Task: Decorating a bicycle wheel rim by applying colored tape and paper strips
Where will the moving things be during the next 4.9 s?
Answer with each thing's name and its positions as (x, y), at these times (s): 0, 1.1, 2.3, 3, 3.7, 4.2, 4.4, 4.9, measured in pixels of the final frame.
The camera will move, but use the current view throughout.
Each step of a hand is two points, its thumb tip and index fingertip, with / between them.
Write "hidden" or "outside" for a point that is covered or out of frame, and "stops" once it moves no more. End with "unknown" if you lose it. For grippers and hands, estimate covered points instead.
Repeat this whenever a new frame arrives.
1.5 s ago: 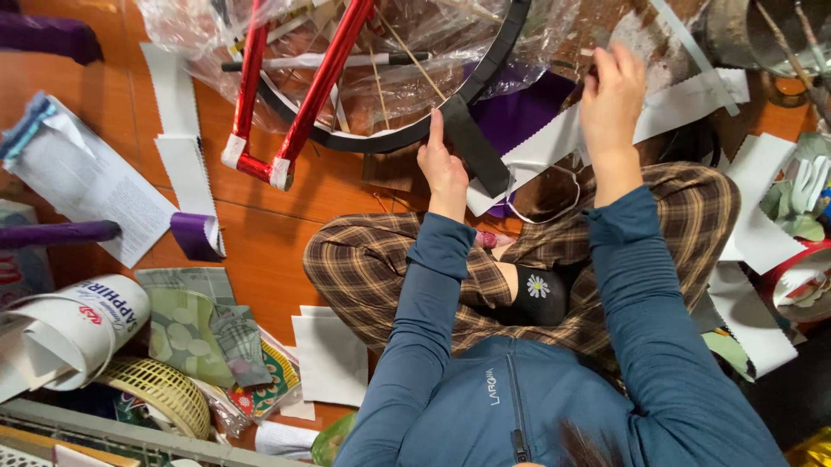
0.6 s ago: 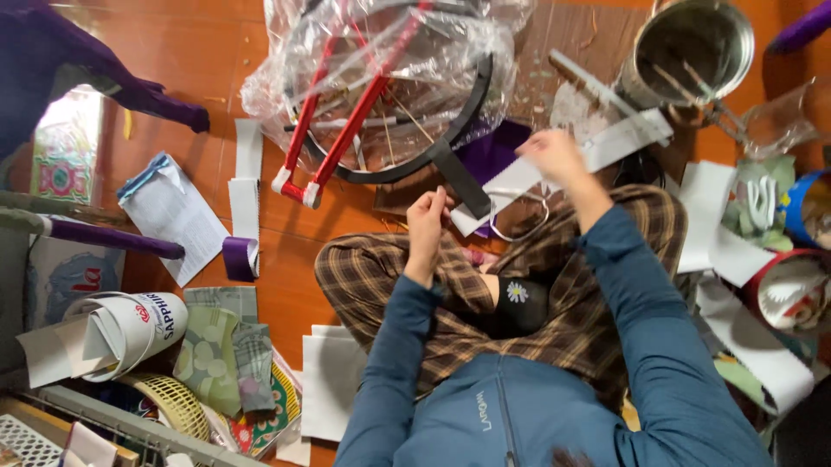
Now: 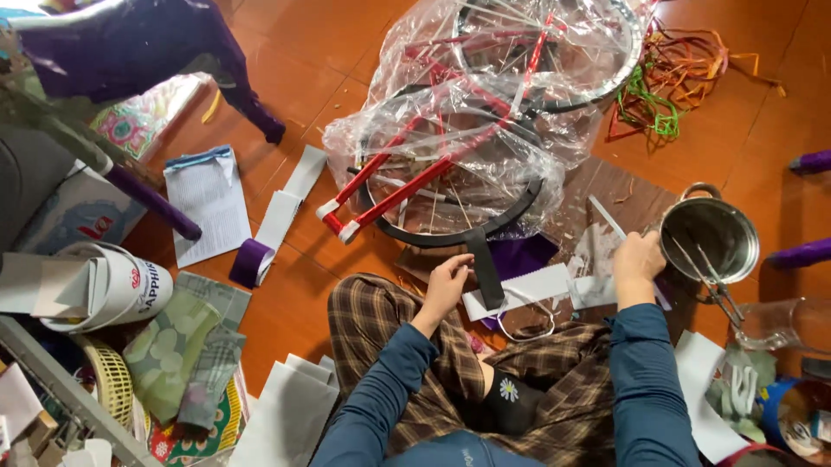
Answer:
translucent hot glue stick: (626, 249) (516, 273) (507, 321) (579, 397) outside outside outside outside
pink lighter: hidden hidden hidden (605, 362) (504, 370) (506, 379) (504, 379) (505, 387)
white-backed purple paper strip: (600, 291) hidden (779, 351) (811, 358) stops
left hand: (466, 271)/(476, 256) (463, 263)/(473, 257) (421, 261)/(434, 252) (513, 313)/(520, 297) (445, 384)/(449, 365) (445, 389)/(451, 370) (445, 393)/(451, 373) (460, 401)/(466, 381)
right hand: (635, 241)/(635, 242) (604, 299)/(623, 265) (824, 341)/outside (604, 354)/(602, 327) (496, 370)/(494, 348) (511, 366)/(495, 356) (503, 373)/(492, 360) (509, 368)/(493, 380)

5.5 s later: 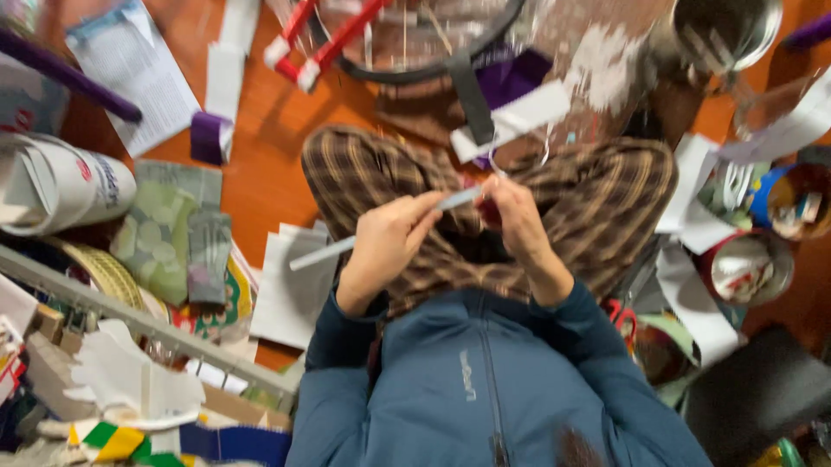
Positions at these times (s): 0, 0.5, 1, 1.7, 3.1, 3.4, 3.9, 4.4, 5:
translucent hot glue stick: (386, 230) (392, 227) (411, 133) (432, 92) (436, 91) (435, 94) stops
pink lighter: (488, 205) (491, 206) (530, 120) (524, 66) (516, 75) stops
left hand: (441, 218)/(443, 200) (446, 216)/(448, 200) (471, 123)/(471, 112) (477, 74)/(475, 77) (482, 81)/(480, 82) (481, 84)/(480, 85) stops
right hand: (493, 184)/(476, 205) (496, 181)/(474, 197) (531, 96)/(515, 117) (528, 54)/(516, 71) (520, 74)/(505, 86) stops

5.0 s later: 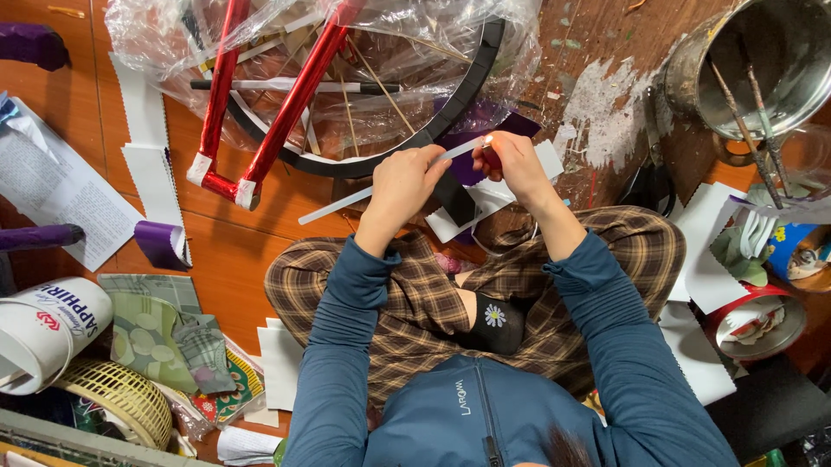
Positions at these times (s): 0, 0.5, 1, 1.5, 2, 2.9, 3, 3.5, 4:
translucent hot glue stick: (393, 180) (393, 181) (393, 182) (394, 183) (393, 182) (385, 118) (391, 118) (480, 136) (481, 141)
pink lighter: (490, 154) (488, 155) (489, 157) (491, 157) (491, 157) (592, 92) (586, 92) (595, 94) (595, 94)
black paper strip: (447, 188) (447, 188) (447, 188) (447, 188) (447, 188) (447, 188) (447, 188) (446, 173) (452, 156)
left hand: (446, 163)/(446, 154) (447, 165)/(446, 156) (446, 164)/(446, 155) (447, 164)/(446, 156) (448, 164)/(447, 155) (393, 123)/(396, 104) (395, 127)/(403, 106) (432, 143)/(434, 121) (422, 139)/(422, 123)
right hand: (489, 137)/(476, 153) (489, 138)/(476, 155) (487, 139)/(476, 156) (489, 138)/(479, 158) (490, 140)/(476, 156) (584, 90)/(584, 74) (572, 91)/(575, 72) (468, 146)/(456, 133) (470, 130)/(466, 127)

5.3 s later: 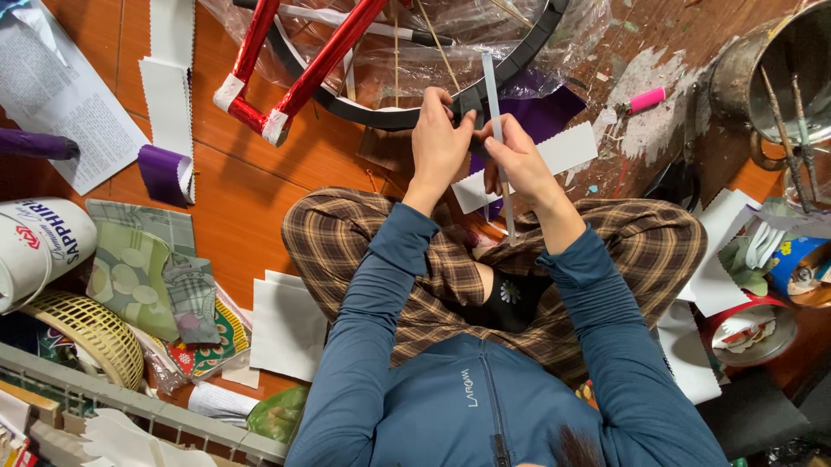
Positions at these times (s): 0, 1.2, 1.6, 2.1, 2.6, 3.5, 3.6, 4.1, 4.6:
translucent hot glue stick: (499, 145) (555, 149) (563, 149) (555, 154) (558, 144) (566, 131) (566, 128) (612, 56) (656, 96)
black paper strip: (475, 135) (481, 143) (486, 146) (486, 148) stops
left hand: (472, 115)/(449, 102) (464, 111)/(457, 101) (454, 110)/(453, 88) (463, 108)/(455, 91) (445, 116)/(444, 87) (464, 133)/(459, 143) (463, 132)/(459, 147) (464, 133)/(459, 147) (468, 121)/(462, 145)
right hand: (489, 137)/(480, 126) (525, 123)/(518, 107) (522, 129)/(510, 115) (522, 124)/(513, 110) (520, 127)/(512, 115) (527, 110)/(527, 101) (532, 108)/(531, 99) (610, 69)/(603, 51) (590, 76)/(579, 50)

